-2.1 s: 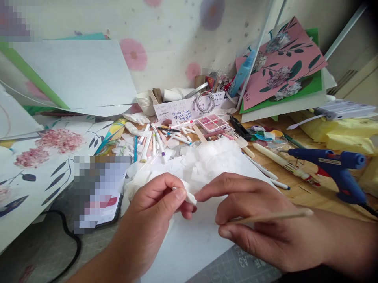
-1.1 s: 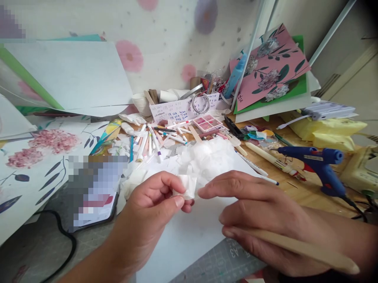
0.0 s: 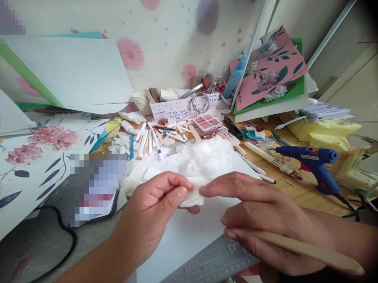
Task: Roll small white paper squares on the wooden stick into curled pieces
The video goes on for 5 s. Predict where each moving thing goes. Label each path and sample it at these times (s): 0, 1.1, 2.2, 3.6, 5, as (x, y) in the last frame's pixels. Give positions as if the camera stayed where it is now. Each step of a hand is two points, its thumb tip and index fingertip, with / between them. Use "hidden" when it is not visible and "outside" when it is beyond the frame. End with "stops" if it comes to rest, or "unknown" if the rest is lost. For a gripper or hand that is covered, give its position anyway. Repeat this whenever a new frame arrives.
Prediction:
flat wooden stick: (292, 246) (249, 169) (243, 169) (237, 167) (225, 197)
stack of white paper squares: (192, 193) (194, 205) (195, 206) (196, 194) (185, 233)
left hand: (189, 186)/(193, 189) (201, 209)/(199, 212) (199, 211)/(201, 212) (195, 203)/(191, 210) (183, 192)/(189, 188)
right hand: (231, 234)/(228, 239) (220, 198)/(222, 197) (216, 194)/(220, 197) (210, 188)/(213, 191) (204, 226)/(206, 227)

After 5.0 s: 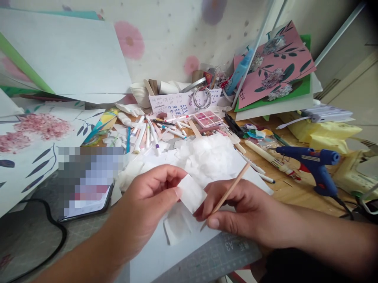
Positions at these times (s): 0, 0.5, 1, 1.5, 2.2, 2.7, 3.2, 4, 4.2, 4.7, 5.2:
flat wooden stick: (226, 195) (260, 165) (263, 172) (265, 178) (266, 178) (271, 181) (273, 178) (258, 177) (256, 164) (264, 170) (258, 160)
thin white paper square: (191, 193) (193, 214) (185, 200) (186, 201) (187, 202) (186, 203) (193, 197) (194, 203) (198, 199) (195, 199) (203, 194)
left hand: (182, 189)/(188, 184) (191, 200)/(186, 203) (196, 201)/(196, 212) (196, 206)/(192, 216) (197, 211)/(193, 217) (198, 210)/(192, 209) (180, 191)/(173, 207) (192, 202)/(185, 215) (192, 201)/(187, 211) (192, 199)/(187, 211) (189, 195)/(184, 208)
right hand: (203, 225)/(205, 226) (223, 194)/(222, 193) (221, 201)/(226, 203) (217, 208)/(219, 210) (216, 207)/(217, 206) (217, 208)/(218, 208) (216, 205)/(217, 207) (213, 204)/(212, 206) (218, 191)/(213, 196) (221, 198)/(223, 199) (222, 180)/(223, 185)

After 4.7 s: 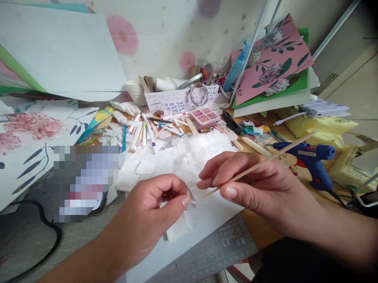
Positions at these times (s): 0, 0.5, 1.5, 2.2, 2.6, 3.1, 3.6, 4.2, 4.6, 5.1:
flat wooden stick: (258, 166) (253, 155) (249, 161) (252, 161) (254, 163) (258, 166) (256, 164) (260, 157) (272, 155) (265, 161)
thin white paper square: (191, 197) (198, 191) (195, 197) (187, 207) (187, 208) (188, 208) (190, 194) (200, 188) (214, 185) (203, 195)
thin white paper square: hidden hidden hidden hidden hidden hidden hidden (188, 188) (184, 177) hidden
left hand: (188, 196)/(183, 209) (185, 193)/(180, 206) (198, 200)/(197, 180) (194, 203)/(189, 208) (196, 204)/(191, 208) (196, 203)/(190, 209) (193, 201)/(178, 204) (184, 184)/(181, 196) (178, 175)/(178, 181) (199, 205)/(203, 175)
right hand: (215, 195)/(217, 196) (217, 177)/(217, 183) (213, 185)/(213, 187) (213, 192)/(214, 199) (212, 195)/(213, 203) (211, 199)/(214, 207) (208, 194)/(208, 198) (222, 178)/(223, 181) (239, 175)/(239, 177) (228, 186)/(227, 185)

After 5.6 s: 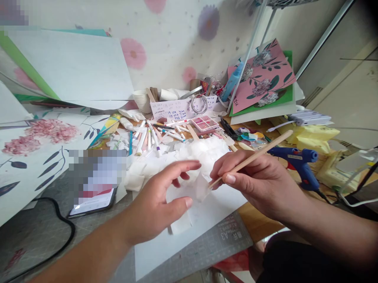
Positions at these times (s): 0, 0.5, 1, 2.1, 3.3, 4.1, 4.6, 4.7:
flat wooden stick: (250, 160) (256, 163) (250, 168) (253, 171) (254, 170) (252, 171) stops
thin white paper square: (201, 187) (188, 190) stops
left hand: (194, 199)/(201, 167) (197, 192)/(198, 199) (197, 196)/(194, 202) (197, 198)/(195, 207) (198, 198)/(194, 207) (198, 195)/(194, 207) (198, 193)/(196, 204) (199, 193)/(197, 204)
right hand: (222, 181)/(222, 181) (221, 188)/(218, 188) (215, 195)/(214, 196) (214, 200)/(214, 203) (214, 198)/(215, 197) (213, 200)/(216, 202) (209, 198)/(211, 200) (209, 197)/(212, 201)

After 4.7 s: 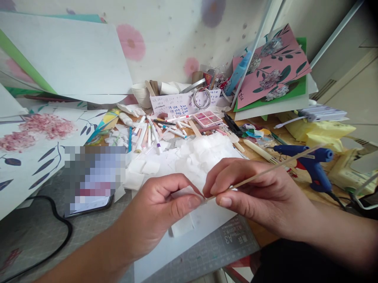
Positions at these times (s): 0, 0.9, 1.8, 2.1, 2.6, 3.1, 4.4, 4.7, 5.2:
flat wooden stick: (263, 174) (257, 167) (248, 169) (251, 161) (252, 150) (254, 141) hidden hidden hidden
thin white paper square: (189, 196) (194, 190) (194, 191) (199, 187) (211, 179) (214, 165) hidden hidden hidden
thin white paper square: hidden hidden hidden (188, 184) (184, 174) hidden hidden hidden hidden
thin white paper square: hidden hidden hidden hidden (155, 215) hidden (149, 219) (156, 198) hidden
left hand: (202, 195)/(199, 208) (193, 195)/(185, 198) (186, 186)/(188, 194) (183, 179)/(184, 189) (175, 166)/(175, 174) (183, 178)/(194, 167) (149, 205)/(148, 211) (150, 193)/(150, 195) (165, 182)/(168, 179)
right hand: (214, 203)/(217, 207) (212, 197)/(212, 201) (207, 190)/(206, 195) (216, 185)/(214, 191) (229, 169)/(230, 174) (225, 153)/(227, 157) unknown

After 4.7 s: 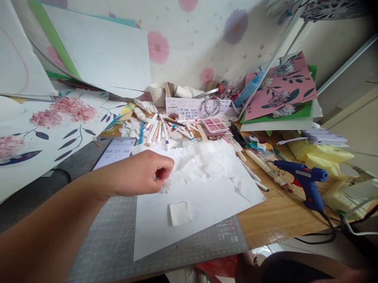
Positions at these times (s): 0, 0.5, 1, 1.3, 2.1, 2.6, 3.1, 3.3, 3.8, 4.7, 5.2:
flat wooden stick: hidden hidden (260, 241) (300, 202) (268, 171) (259, 173) (257, 173) (261, 169) (266, 201) (272, 188) (269, 183)
stack of white paper squares: (180, 213) (180, 213) (180, 213) (180, 213) (193, 192) (201, 191) (198, 200) (187, 203) hidden hidden hidden
thin white paper square: hidden hidden hidden hidden hidden hidden (212, 182) (212, 180) (208, 185) (201, 192) (202, 200)
left hand: (156, 182)/(157, 184) (170, 176)/(172, 174) (181, 160)/(186, 162) (181, 183)/(183, 180) (192, 191)/(196, 194) (187, 190)/(192, 194) (182, 190)/(189, 200) (181, 200)/(184, 206) (199, 193)/(201, 173) (195, 188)/(199, 185) (198, 189)/(199, 187)

